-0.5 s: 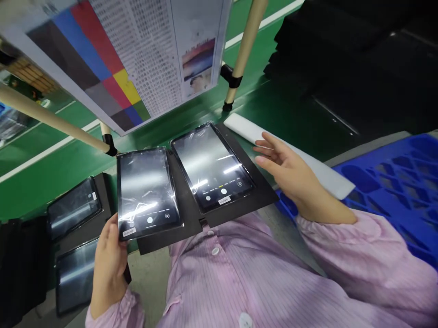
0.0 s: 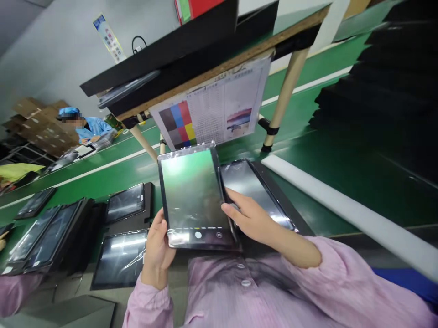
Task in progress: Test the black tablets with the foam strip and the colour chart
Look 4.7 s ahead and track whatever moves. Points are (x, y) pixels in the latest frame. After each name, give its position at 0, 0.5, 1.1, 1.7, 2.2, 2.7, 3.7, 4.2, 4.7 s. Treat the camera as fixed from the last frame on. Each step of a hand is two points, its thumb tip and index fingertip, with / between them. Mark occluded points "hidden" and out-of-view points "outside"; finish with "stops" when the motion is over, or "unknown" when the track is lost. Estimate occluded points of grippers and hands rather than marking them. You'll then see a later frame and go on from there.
black tablet: (194, 197) (208, 175) (209, 175) (202, 188) (201, 200) (193, 210) (172, 216) stops
black tablet: (255, 190) (255, 190) (255, 190) (255, 190) (255, 190) (255, 190) (228, 173) (210, 173) (211, 171)
left hand: (167, 218)/(168, 206) (200, 228)/(170, 199) (221, 221)/(170, 199) (172, 212)/(165, 196) (170, 219)/(165, 205) (182, 211)/(171, 200) (221, 227)/(181, 195) (221, 220)/(172, 199) (220, 220)/(172, 200)
right hand: (221, 203)/(212, 190) (257, 179)/(237, 163) (251, 175)/(229, 175) (247, 183)/(234, 148) (234, 188)/(229, 153) (282, 184)/(278, 175) (280, 174)/(263, 151) (249, 169)/(227, 170) (253, 168)/(228, 170)

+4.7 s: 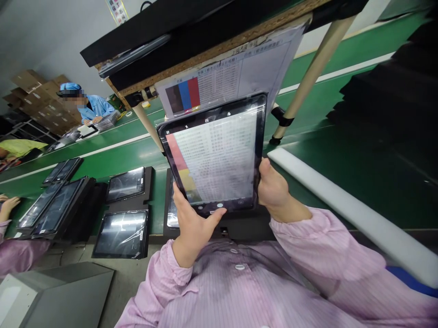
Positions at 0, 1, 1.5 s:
black tablet: (216, 157) (264, 193) (255, 192)
left hand: (219, 206)/(173, 183) (234, 202)/(223, 185) (182, 200)/(185, 192)
right hand: (263, 156)/(234, 157) (311, 151)/(286, 144) (261, 195)/(249, 187)

